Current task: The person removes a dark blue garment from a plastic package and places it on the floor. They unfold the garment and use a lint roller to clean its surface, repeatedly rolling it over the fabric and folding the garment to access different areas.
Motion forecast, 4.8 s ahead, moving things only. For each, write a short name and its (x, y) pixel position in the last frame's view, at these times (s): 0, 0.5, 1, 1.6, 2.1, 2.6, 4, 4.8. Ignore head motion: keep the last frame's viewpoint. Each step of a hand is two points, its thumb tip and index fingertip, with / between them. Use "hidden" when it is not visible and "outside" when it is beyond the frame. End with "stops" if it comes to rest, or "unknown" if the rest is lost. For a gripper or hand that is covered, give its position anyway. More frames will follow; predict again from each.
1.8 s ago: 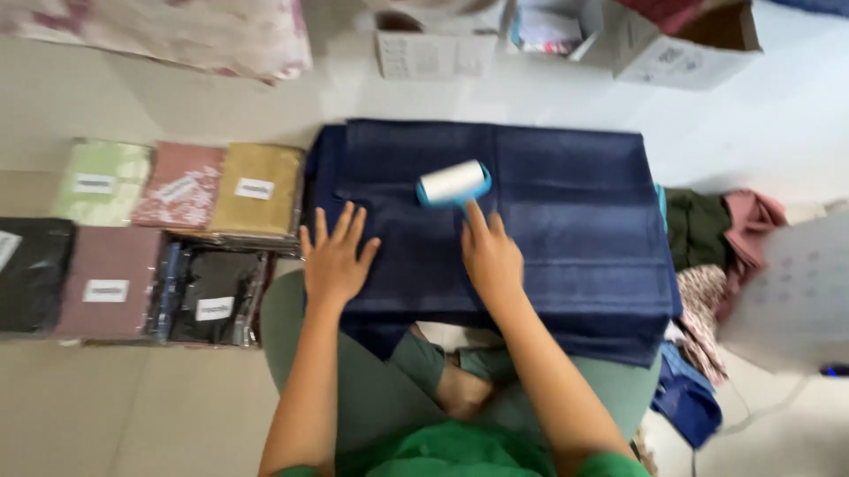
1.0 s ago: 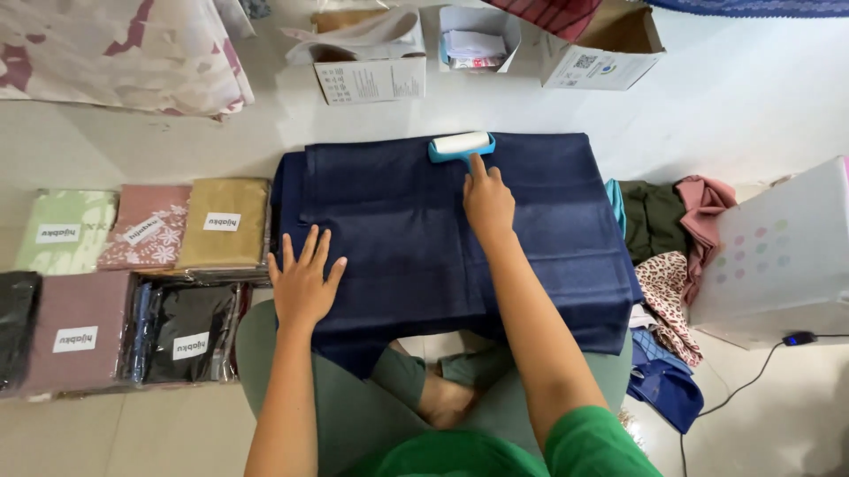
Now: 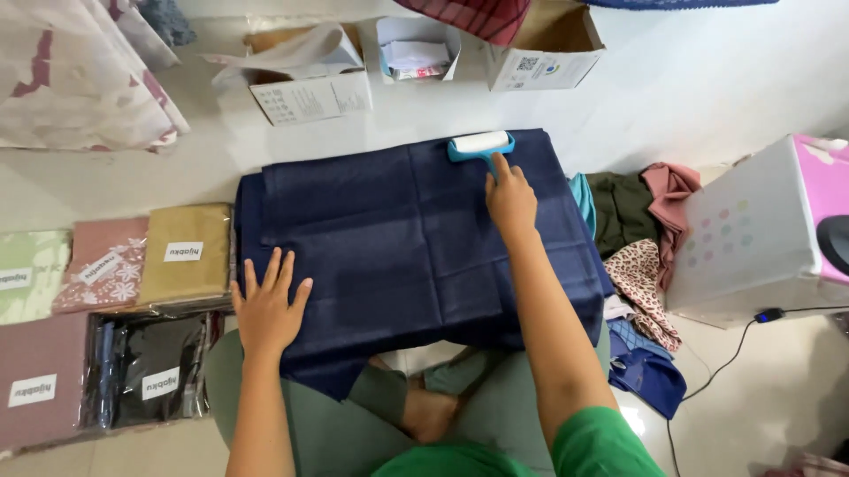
blue lint roller: (482, 147) (586, 300) (533, 132) (603, 297) outside (587, 48) stops
dark blue satin garment: (424, 245) (424, 245) (424, 245) (424, 245) (424, 245) (424, 245) (429, 225) (423, 219)
left hand: (309, 282)/(291, 256) (314, 285)/(294, 259) (310, 280)/(291, 253) (309, 280)/(287, 251) (299, 275)/(274, 245) (242, 279)/(244, 258) (268, 242)/(258, 239) (281, 270)/(260, 246)
right hand: (491, 177)/(495, 155) (604, 351)/(607, 323) (543, 156)/(549, 136) (624, 349)/(635, 321) (591, 46)/(602, 9) (649, 122)/(637, 120) (587, 188)/(594, 187) (665, 100)/(655, 114)

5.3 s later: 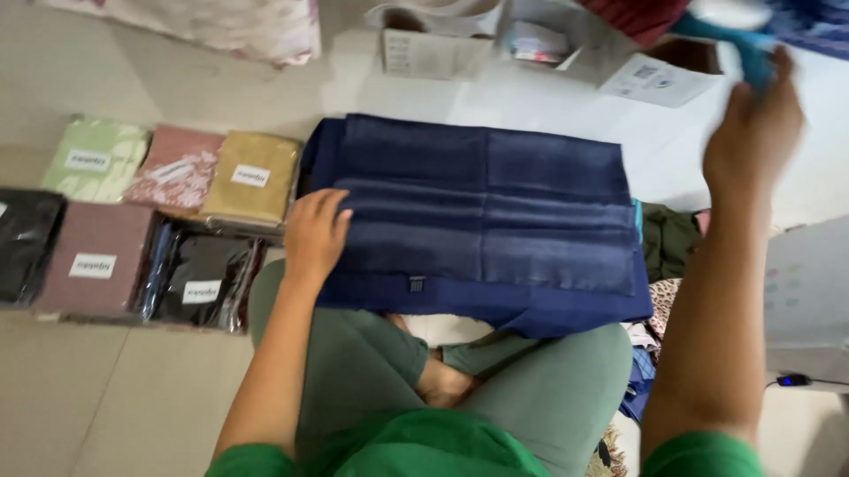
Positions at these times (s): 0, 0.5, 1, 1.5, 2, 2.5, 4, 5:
blue lint roller: (732, 27) (391, 228) (566, 239) (483, 238) (476, 243) (647, 271) (703, 67) (703, 67)
dark blue satin garment: (484, 205) (475, 200) (475, 200) (475, 200) (475, 200) (475, 200) (479, 205) (469, 187)
left hand: (346, 215)/(342, 192) (355, 220)/(356, 198) (366, 234)/(361, 200) (362, 234)/(356, 201) (361, 235)/(355, 202) (368, 227)/(358, 192) (324, 259)/(329, 256) (345, 142)/(329, 146)
right hand: (747, 92)/(777, 50) (438, 235)/(421, 219) (624, 248)/(600, 235) (552, 242)/(515, 240) (540, 247)/(503, 242) (710, 292)/(681, 267) (622, 294)/(620, 283) (607, 177)/(611, 179)

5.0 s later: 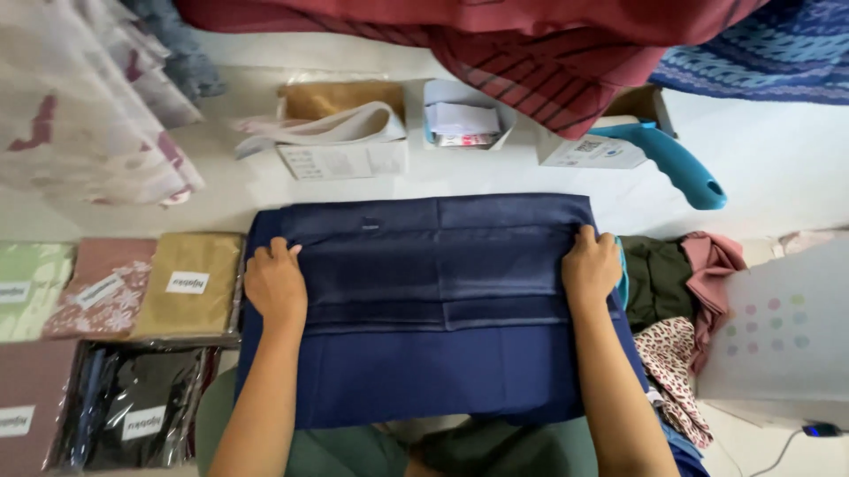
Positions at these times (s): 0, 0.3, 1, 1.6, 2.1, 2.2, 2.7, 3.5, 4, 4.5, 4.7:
blue lint roller: (650, 142) (650, 142) (650, 142) (650, 142) (650, 142) (650, 142) (650, 142) (631, 97) (349, 332) (329, 310) (410, 378)
dark blue satin garment: (438, 262) (433, 257) (449, 452) outside (452, 334) (445, 318) (436, 329) (430, 327) (438, 334) stops
left hand: (297, 244)/(281, 251) (297, 241)/(283, 242) (265, 455)/(250, 449) outside/(240, 471) (274, 207)/(262, 208) (283, 208)/(271, 207) (289, 224)/(268, 222) (252, 302)/(259, 291) (231, 314)/(252, 294) (256, 313)/(252, 288) (307, 314)/(283, 287)
right hand: (579, 237)/(583, 239) (577, 230)/(579, 233) (627, 418)/(628, 419) (662, 432)/(660, 438) (622, 200)/(623, 199) (594, 197)/(596, 200) (569, 213)/(587, 206) (659, 166)/(672, 125) (380, 365)/(365, 345) (356, 344)/(345, 325) (438, 433)/(427, 400)

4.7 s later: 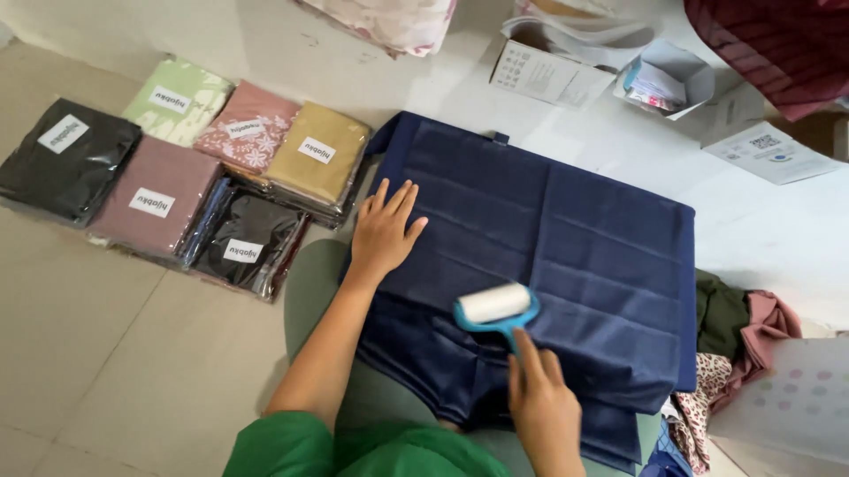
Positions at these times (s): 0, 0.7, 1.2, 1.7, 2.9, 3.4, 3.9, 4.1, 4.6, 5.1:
blue lint roller: (496, 310) (490, 190) (567, 273) (563, 233) (611, 364) (629, 209) (642, 376) (671, 331) (672, 232) (678, 363)
right hand: (515, 363)/(519, 330) (493, 231)/(503, 206) (576, 322)/(574, 309) (564, 275)/(576, 255) (613, 428)/(635, 398) (635, 238)/(649, 224) (647, 435)/(665, 412) (679, 380)/(696, 361) (678, 265)/(694, 251) (699, 427)/(713, 398)

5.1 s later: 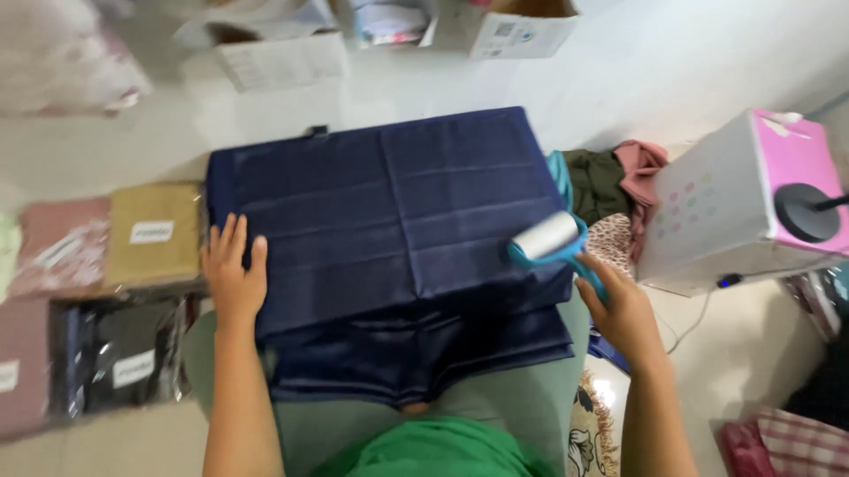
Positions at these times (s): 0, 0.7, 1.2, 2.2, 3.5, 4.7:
blue lint roller: (550, 242) (407, 249) (579, 225) (544, 17) stops
left hand: (262, 239)/(243, 216) (289, 266)/(277, 238) (290, 262)/(275, 235) (258, 266)/(248, 239) (273, 345)/(270, 350) (243, 152)/(237, 154)
right hand: (579, 287)/(576, 257) (451, 247)/(434, 237) (636, 230)/(609, 213) (605, 100)/(587, 101) (568, 288)/(570, 293) (525, 119)/(530, 122)

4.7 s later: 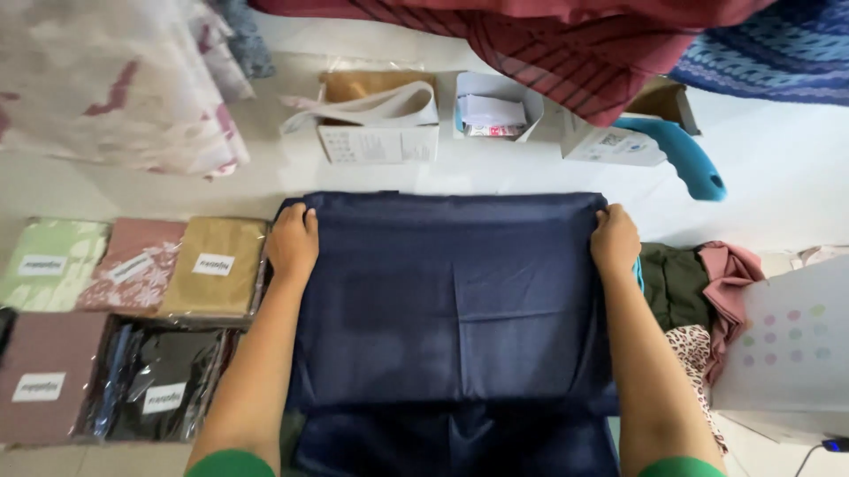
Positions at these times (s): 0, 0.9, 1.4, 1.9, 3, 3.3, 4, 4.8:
blue lint roller: (666, 140) (666, 140) (666, 140) (666, 140) (410, 332) (339, 232) (452, 360) (470, 377)
left hand: (311, 213)/(304, 212) (280, 325)/(272, 324) (305, 384)/(287, 393) (290, 371)/(272, 355) (311, 313)/(285, 287) (323, 312)/(299, 287) (320, 319)/(304, 290) (318, 317)/(300, 290)
right hand: (601, 212)/(606, 215) (630, 337)/(642, 343) (611, 368)/(630, 373) (653, 353)/(680, 351) (443, 379)/(432, 347) (360, 263)/(355, 242) (471, 420)/(466, 390) (493, 448)/(493, 411)

